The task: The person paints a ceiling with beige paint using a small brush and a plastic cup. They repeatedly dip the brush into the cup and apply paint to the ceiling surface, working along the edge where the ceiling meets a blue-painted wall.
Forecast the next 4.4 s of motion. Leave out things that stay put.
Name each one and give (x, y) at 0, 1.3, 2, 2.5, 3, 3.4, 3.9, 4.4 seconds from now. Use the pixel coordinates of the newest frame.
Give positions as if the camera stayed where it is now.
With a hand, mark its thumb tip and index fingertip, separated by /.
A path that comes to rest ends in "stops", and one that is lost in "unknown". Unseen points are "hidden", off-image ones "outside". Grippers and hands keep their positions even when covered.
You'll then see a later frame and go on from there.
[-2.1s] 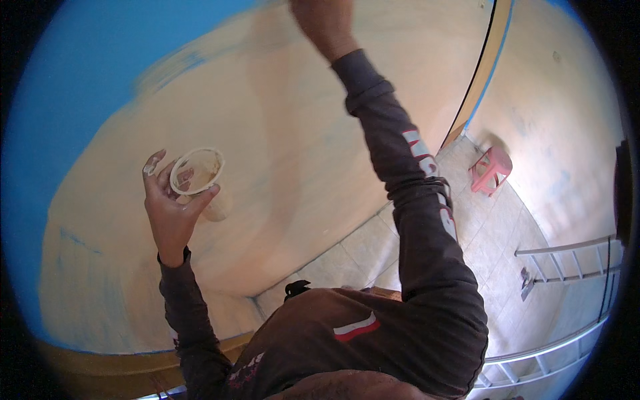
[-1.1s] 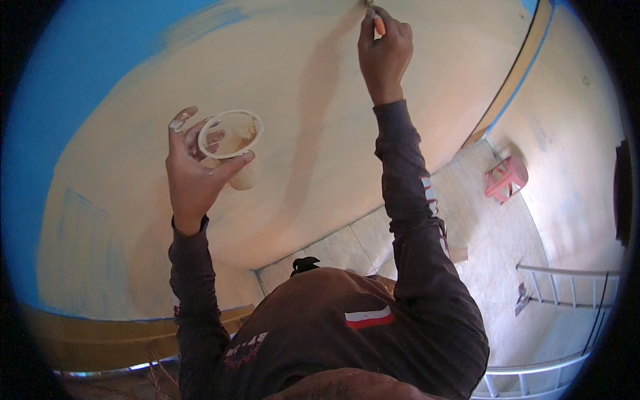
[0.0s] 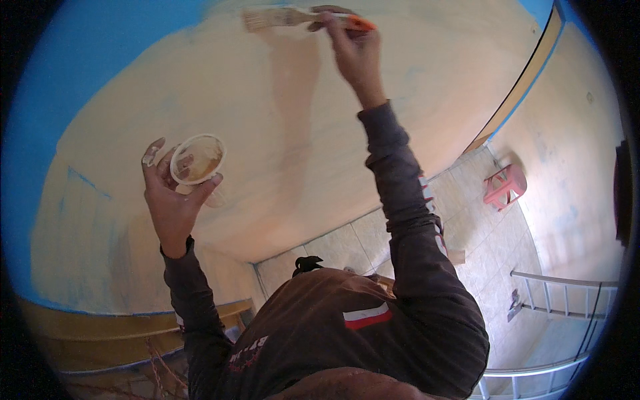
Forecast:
paintbrush with orange-tipped handle: (305, 17) (337, 3) outside outside outside outside outside outside
right hand: (323, 18)/(313, 20) (338, 12)/(339, 8) outside outside outside outside outside outside

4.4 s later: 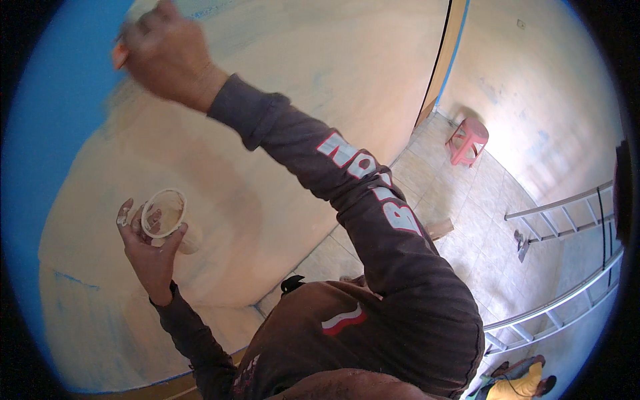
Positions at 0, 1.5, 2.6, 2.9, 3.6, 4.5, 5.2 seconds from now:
clear plastic cup of beige paint: (167, 216) (171, 219) (174, 223) (177, 224) (230, 235) (305, 200) (310, 206)
paintbrush with orange-tipped handle: (124, 45) hidden hidden hidden (322, 167) (328, 167) (310, 191)
left hand: (179, 225)/(133, 198) (184, 228)/(136, 202) (185, 232)/(138, 205) (189, 234)/(140, 205) (253, 245)/(196, 225) (320, 214)/(291, 186) (323, 225)/(292, 186)
right hand: (125, 52)/(131, 43) outside outside outside (333, 158)/(321, 164) (330, 160)/(325, 163) (307, 194)/(311, 189)

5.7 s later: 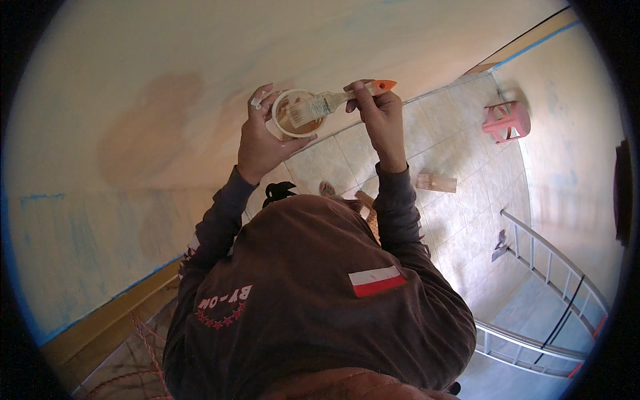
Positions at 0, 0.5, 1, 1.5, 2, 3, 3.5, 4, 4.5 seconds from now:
clear plastic cup of beige paint: (298, 114) (314, 88) (324, 55) (311, 62) (270, 81) (256, 103) (254, 106) stops
paintbrush with orange-tipped handle: (340, 99) (377, 69) (407, 24) (437, 29) (341, 50) (352, 52) (412, 31) (392, 14) outside
left hand: (312, 136)/(271, 85) (330, 108)/(285, 54) (341, 75)/(294, 27) (325, 79)/(281, 33) (285, 98)/(238, 63) (270, 121)/(223, 80) (269, 123)/(221, 85) (269, 127)/(223, 86) (272, 129)/(219, 88)
right hand: (356, 84)/(345, 90) (410, 67)/(392, 67) (429, 31)/(416, 24) (444, 38)/(443, 31) (346, 59)/(348, 51) (354, 62)/(354, 54) (418, 36)/(414, 32) (406, 21)/(400, 16) (421, 7)/(410, 2)

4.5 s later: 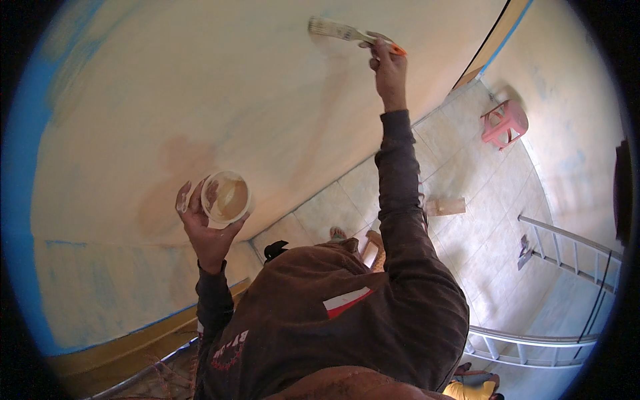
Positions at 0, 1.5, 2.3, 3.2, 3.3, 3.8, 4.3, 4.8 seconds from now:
clear plastic cup of beige paint: (226, 198) (231, 204) (228, 205) (229, 209) (229, 210) (233, 209) stops
paintbrush with orange-tipped handle: (360, 36) (319, 48) (372, 79) (293, 142) (305, 129) (378, 97) (324, 123) (390, 96)
left hand: (246, 215)/(189, 182) (250, 221)/(192, 185) (246, 222)/(192, 190) (248, 227)/(191, 193) (251, 229)/(192, 193) (252, 226)/(198, 192) stops
right hand: (379, 39)/(367, 36) (317, 57)/(320, 43) (376, 86)/(376, 78) (306, 147)/(301, 135) (317, 135)/(311, 124) (377, 106)/(381, 97) (335, 129)/(330, 123) (388, 104)/(389, 96)

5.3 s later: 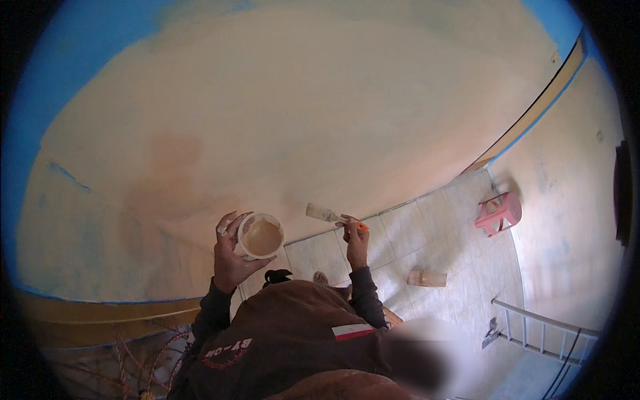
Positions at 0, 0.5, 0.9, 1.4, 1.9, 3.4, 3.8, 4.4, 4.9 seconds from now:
clear plastic cup of beige paint: (260, 237) (265, 239) (279, 230) (291, 229) (300, 228) (332, 227) (328, 226) (314, 220) (266, 199)
paintbrush with orange-tipped handle: (337, 219) (349, 207) (317, 218) (312, 225) (323, 228) (356, 219) (339, 218) (349, 197) (316, 177)
left hand: (273, 256)/(236, 214) (276, 259)/(249, 215) (288, 251)/(264, 202) (296, 250)/(278, 199) (303, 250)/(292, 200) (333, 252)/(321, 186) (331, 253)/(318, 188) (322, 246)/(297, 182) (283, 223)/(238, 164)
right hand: (352, 218)/(342, 216) (373, 204)/(356, 204) (324, 212)/(321, 213) (313, 219)/(317, 218) (322, 226)/(326, 222) (356, 216)/(356, 210) (335, 218)/(338, 207) (355, 185)/(353, 186) (339, 154)/(329, 165)

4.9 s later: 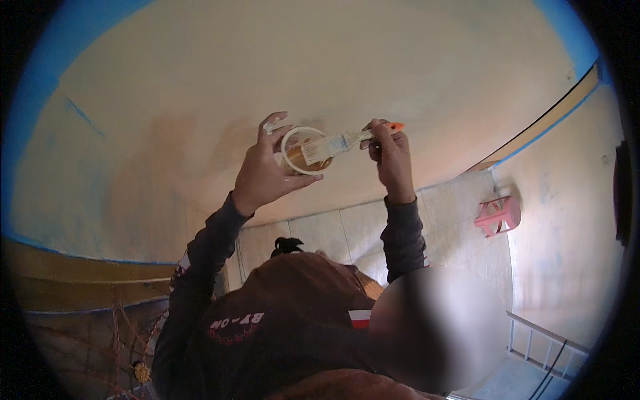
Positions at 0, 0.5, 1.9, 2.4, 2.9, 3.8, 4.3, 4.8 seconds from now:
clear plastic cup of beige paint: (306, 151) (274, 80) (213, 91) (216, 78) (216, 84) (229, 94) (223, 92) (229, 94)
paintbrush with orange-tipped handle: (352, 139) (365, 15) outside outside outside (456, 11) outside outside
left hand: (318, 177)/(284, 114) (292, 90)/(241, 23) (228, 98)/(176, 45) (232, 89)/(179, 33) (231, 98)/(180, 35) (239, 110)/(193, 46) (238, 108)/(191, 45) (244, 111)/(194, 45)
right hand: (377, 121)/(365, 130) (405, 21)/(385, 24) outside outside (487, 2)/outside (468, 18)/(463, 14) outside (443, 6)/(437, 2)

